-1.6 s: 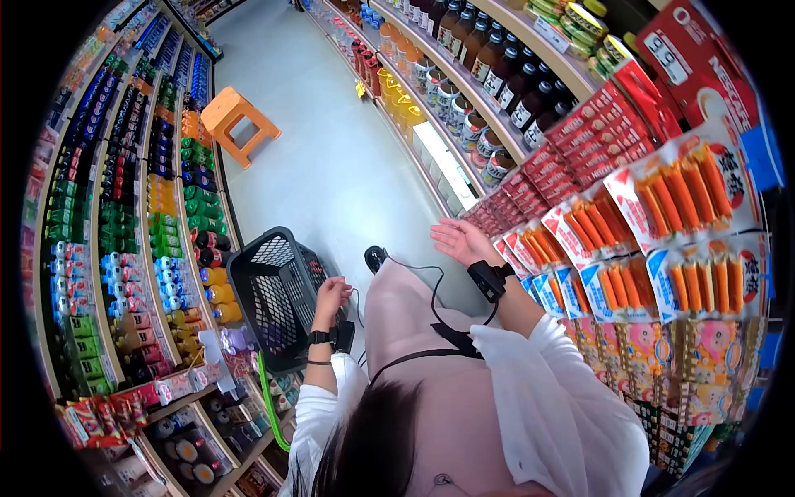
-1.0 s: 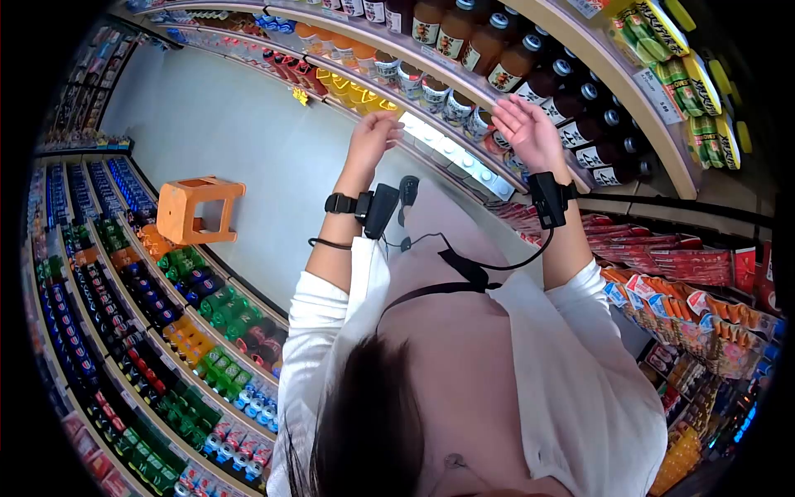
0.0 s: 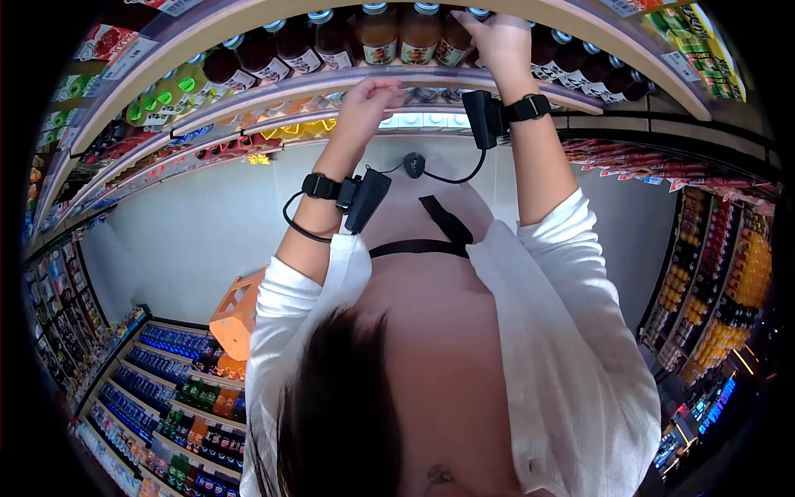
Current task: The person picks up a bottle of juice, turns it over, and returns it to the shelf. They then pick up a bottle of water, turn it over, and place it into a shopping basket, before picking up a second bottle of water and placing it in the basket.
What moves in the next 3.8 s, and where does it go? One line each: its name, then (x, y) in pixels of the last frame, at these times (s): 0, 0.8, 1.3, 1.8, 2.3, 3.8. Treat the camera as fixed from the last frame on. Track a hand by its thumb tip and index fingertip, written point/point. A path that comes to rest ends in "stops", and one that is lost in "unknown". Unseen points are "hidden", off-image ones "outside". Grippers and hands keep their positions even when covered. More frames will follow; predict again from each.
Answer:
amber glass juice bottle: (456, 39) (483, 84) (472, 107) (475, 107) (482, 107) (449, 98)
left hand: (392, 87)/(400, 84) (419, 68)/(440, 81) (443, 92)/(471, 116) (446, 90)/(478, 121) (466, 108)/(469, 111) (453, 133)/(438, 109)
right hand: (459, 15)/(475, 7) (525, 56)/(526, 48) (527, 48)/(516, 45) (530, 44)/(515, 37) (532, 54)/(513, 56) (468, 66)/(449, 66)

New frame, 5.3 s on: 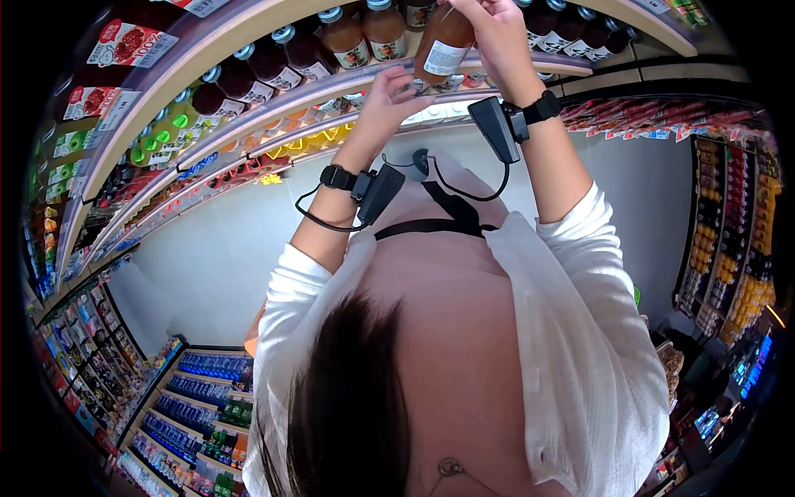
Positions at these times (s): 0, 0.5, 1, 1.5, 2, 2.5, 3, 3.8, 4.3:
amber glass juice bottle: (445, 45) (446, 47) (442, 42) (425, 24) (420, 23) (406, 25) (406, 25) hidden hidden
left hand: (429, 100)/(405, 71) (429, 87)/(433, 63) (393, 47)/(438, 61) (404, 59)/(437, 65) (408, 61)/(425, 56) (340, 111)/(355, 98) (240, 296)/(240, 286) (166, 329)/(167, 323) (210, 366)/(213, 361)
right hand: outside (464, 11)/(463, 1) (465, 14)/(473, 2) (426, 6)/outside (409, 6)/outside (407, 58)/(404, 46) (212, 229)/(214, 228) (146, 246)/(150, 247) (132, 298)/(133, 299)

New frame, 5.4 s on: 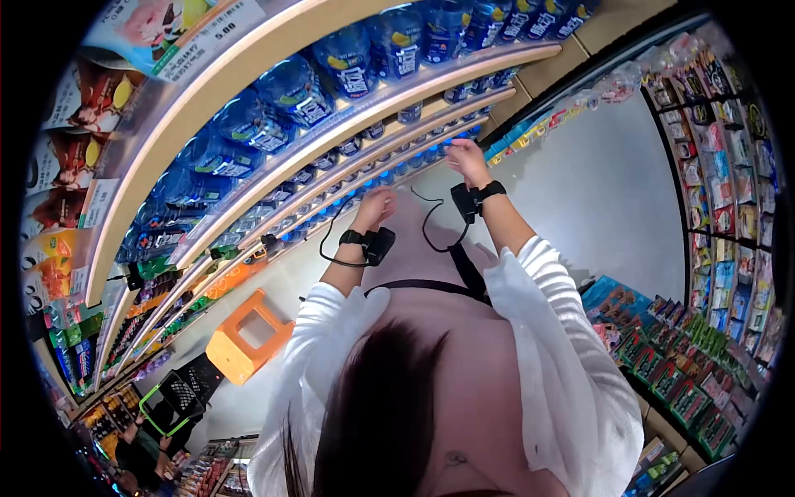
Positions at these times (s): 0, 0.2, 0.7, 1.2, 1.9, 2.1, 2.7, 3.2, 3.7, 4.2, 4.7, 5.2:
blue Mizone water bottle: hidden (430, 106) (411, 113) (444, 103) (460, 146) (466, 144) (472, 139) (480, 136) (464, 101) (442, 100) stops
left hand: (388, 192)/(393, 190) (391, 155)/(395, 151) (426, 175)/(424, 171) (418, 176)/(417, 173) (438, 165)/(457, 163) (440, 162)/(467, 164) (445, 161)/(468, 160) (458, 157)/(474, 157) (451, 156)/(452, 152) (439, 175)/(443, 170) stops
right hand: (447, 146)/(450, 142) (419, 111)/(425, 94) (405, 108)/(402, 96) (445, 113)/(448, 88) (466, 107)/(454, 111) (472, 92)/(460, 100) (474, 90)/(469, 97) (481, 87)/(473, 96) (468, 110)/(468, 86) (438, 102)/(438, 86) (436, 81)/(432, 72) (442, 85)/(437, 78)

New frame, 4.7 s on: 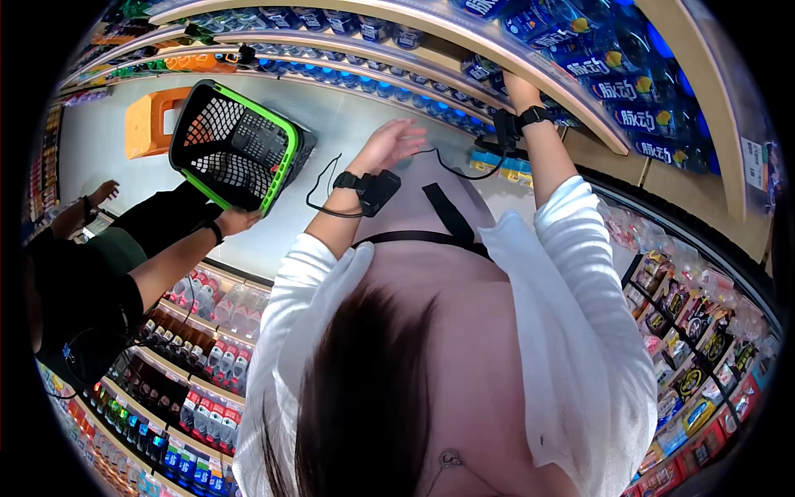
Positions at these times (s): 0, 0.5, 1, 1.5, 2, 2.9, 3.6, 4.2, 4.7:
left hand: (406, 121)/(416, 122) (404, 119)/(414, 118) (373, 114)/(383, 113) (324, 135)/(335, 131) (313, 138)/(324, 134) (289, 159)/(299, 154) (294, 163)/(302, 157) (231, 151)/(242, 148) (220, 165)/(232, 159)
right hand: (500, 55)/(507, 48) (502, 63)/(505, 55) (475, 106)/(480, 96) (424, 93)/(427, 85) (432, 94)/(434, 89) (408, 103)/(408, 103) (416, 94)/(416, 92) (326, 84)/(325, 84) (313, 73)/(314, 71)

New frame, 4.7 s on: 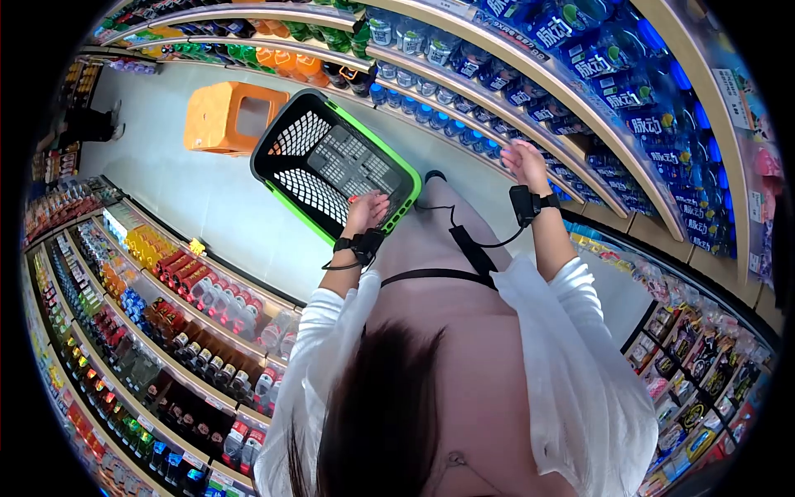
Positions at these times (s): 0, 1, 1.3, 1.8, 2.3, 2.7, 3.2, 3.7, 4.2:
left hand: (371, 194)/(379, 191) (357, 203)/(365, 198) (357, 206)/(364, 201) (355, 202)/(364, 201) (324, 229)/(331, 225) (328, 222)/(333, 214) (333, 217)/(340, 210) (340, 216)/(346, 211) (335, 239)/(342, 232)
right hand: (516, 144)/(512, 141) (486, 60)/(483, 58) (480, 58)/(477, 56) (484, 81)/(491, 71) (484, 82)/(477, 83) (493, 92)/(483, 93) (500, 100)/(493, 100) (500, 98)/(494, 98) (375, 181)/(375, 187)

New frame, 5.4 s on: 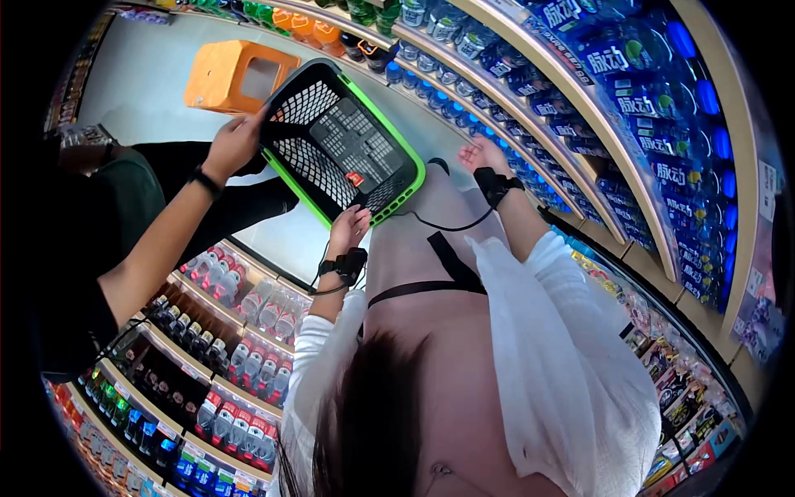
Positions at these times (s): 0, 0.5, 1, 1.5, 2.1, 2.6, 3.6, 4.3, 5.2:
left hand: (352, 210)/(359, 206) (375, 182)/(383, 179) (367, 188)/(376, 185) (369, 199)/(377, 196) (360, 198)/(367, 194) (355, 191)/(363, 188) (358, 189)/(366, 187) (354, 166)/(363, 163) (356, 200)/(359, 202)
right hand: (473, 139)/(468, 141) (527, 139)/(524, 134) (510, 130)/(505, 125) (456, 98)/(458, 87) (413, 54)/(424, 40) (410, 46)/(419, 39) (409, 31)/(412, 36) (439, 50)/(456, 36) (392, 176)/(408, 168)

